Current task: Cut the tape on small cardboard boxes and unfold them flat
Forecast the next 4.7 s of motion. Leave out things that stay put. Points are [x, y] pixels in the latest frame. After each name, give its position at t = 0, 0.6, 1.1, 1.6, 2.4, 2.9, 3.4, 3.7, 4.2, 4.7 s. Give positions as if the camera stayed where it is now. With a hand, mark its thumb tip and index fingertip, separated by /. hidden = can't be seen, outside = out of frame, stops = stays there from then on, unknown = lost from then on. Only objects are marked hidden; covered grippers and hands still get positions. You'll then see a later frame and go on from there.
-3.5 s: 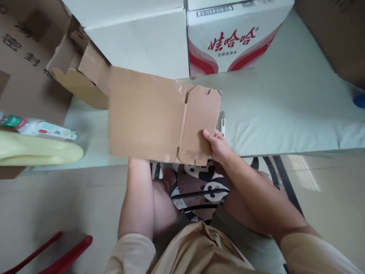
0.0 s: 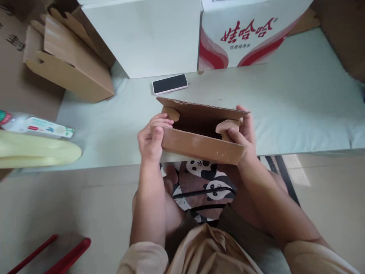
small brown cardboard box: [202, 131] [187, 138] [170, 121] [173, 100] [178, 115] [179, 114] [182, 116] stops
white utility knife: [249, 121] [249, 121] [249, 121] [249, 121] [249, 121] [236, 125] [222, 129] [257, 130] [228, 159] [225, 170]
left hand: [160, 119]/[165, 131] [159, 133]/[164, 126] [133, 129]/[136, 122] [161, 125]/[178, 130] [187, 149]/[189, 135] [189, 147]/[188, 133] [191, 150]/[191, 134] [196, 150]/[191, 134] stops
right hand: [228, 128]/[236, 109] [236, 132]/[227, 130] [222, 137]/[216, 117] [228, 144]/[217, 124] [213, 149]/[200, 130] [230, 140]/[228, 132] [217, 144]/[212, 130] [244, 134]/[241, 130] [210, 164]/[211, 166] [204, 189]/[211, 182]

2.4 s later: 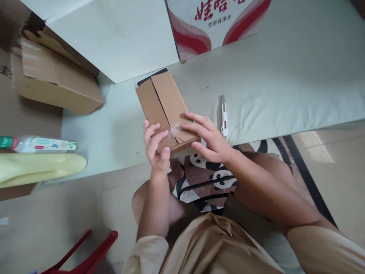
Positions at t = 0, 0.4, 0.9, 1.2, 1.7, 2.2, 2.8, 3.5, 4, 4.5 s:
white utility knife: [224, 118] [224, 114] [204, 122] [229, 121] [191, 159] [186, 171] [189, 158] [190, 158] [187, 180] [193, 171]
left hand: [166, 150]/[169, 135] [169, 147]/[168, 133] [171, 150]/[170, 133] [176, 149]/[171, 133] [178, 148]/[172, 131] stops
right hand: [191, 147]/[178, 128] [220, 131]/[219, 122] [204, 139]/[197, 124] [218, 127]/[216, 122] [184, 164]/[184, 166] [173, 191]/[185, 182] [179, 167]/[186, 167] [180, 165]/[186, 164] [178, 187]/[181, 187] [184, 179]/[187, 179]

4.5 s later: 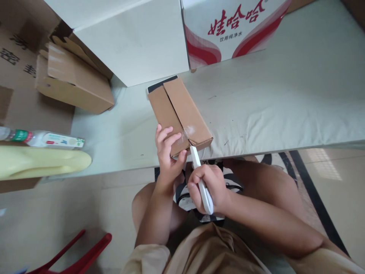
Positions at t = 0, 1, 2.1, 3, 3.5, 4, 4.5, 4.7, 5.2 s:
white utility knife: [201, 179] [199, 184] [200, 186] [202, 186] [202, 180] [203, 184] [198, 176] [195, 174] [198, 179]
right hand: [189, 185]/[193, 186] [190, 189]/[195, 192] [190, 190]/[195, 194] [189, 191]/[195, 193] [190, 183]/[195, 186] [191, 192]/[198, 193] [189, 180]/[195, 184] [187, 179]/[192, 181] [189, 182]/[196, 185]

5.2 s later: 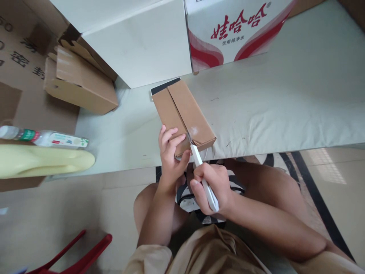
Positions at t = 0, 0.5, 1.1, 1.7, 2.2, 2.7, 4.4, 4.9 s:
small brown cardboard box: [184, 117] [183, 116] [182, 118] [158, 114] [173, 119] [184, 119] hidden [211, 119]
white utility knife: [204, 177] [209, 183] [240, 119] [234, 110] stops
left hand: [189, 150]/[185, 137] [187, 151]/[184, 137] [186, 152]/[182, 137] [138, 142]/[136, 132] [154, 138]/[150, 136] [151, 142]/[151, 131] unknown
right hand: [193, 182]/[199, 185] [198, 195]/[204, 196] [223, 138]/[226, 119] [219, 134]/[214, 127] [206, 149]/[203, 129] [208, 153]/[204, 131] [228, 125]/[221, 121] unknown

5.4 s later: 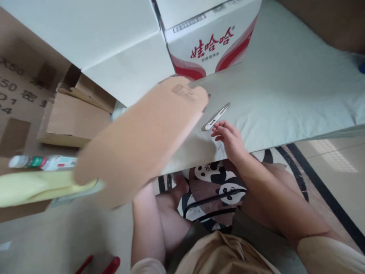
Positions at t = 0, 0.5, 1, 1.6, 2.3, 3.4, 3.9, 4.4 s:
small brown cardboard box: [143, 141] [167, 121] [185, 117] [183, 130] [183, 140] [175, 137] [174, 134] [178, 137]
left hand: [126, 148]/[136, 139] [153, 151]/[154, 151] [139, 149]/[153, 151] [145, 149]/[155, 148] [153, 149]/[158, 148] [143, 151]/[155, 150] [141, 154]/[153, 150] [162, 154]/[151, 144]
right hand: [216, 127]/[213, 126] [204, 146]/[203, 122] [203, 140]/[205, 136] [208, 133]/[211, 135] [212, 142]/[208, 136] [208, 147]/[217, 144] [214, 139]/[212, 131] [205, 141]/[206, 130]

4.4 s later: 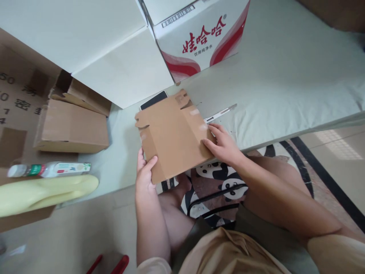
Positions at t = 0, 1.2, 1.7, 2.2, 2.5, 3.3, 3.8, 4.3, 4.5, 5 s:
small brown cardboard box: [174, 137] [175, 130] [359, 53] [286, 26] [255, 15] stops
small brown cardboard box: [72, 127] [72, 127] [72, 127] [72, 127] [72, 127] [72, 127] [89, 125] [162, 155] [173, 150] [176, 144]
left hand: [158, 156]/[148, 146] [143, 147]/[143, 142] [140, 145]/[146, 144] [139, 144]/[144, 145] [135, 148]/[141, 148] [113, 161]/[116, 162] [108, 165]/[107, 170] [72, 180]/[88, 171] [79, 170]/[104, 163] [101, 161]/[125, 165]
right hand: [202, 140]/[203, 128] [195, 148]/[199, 148] [314, 122]/[340, 120] unknown

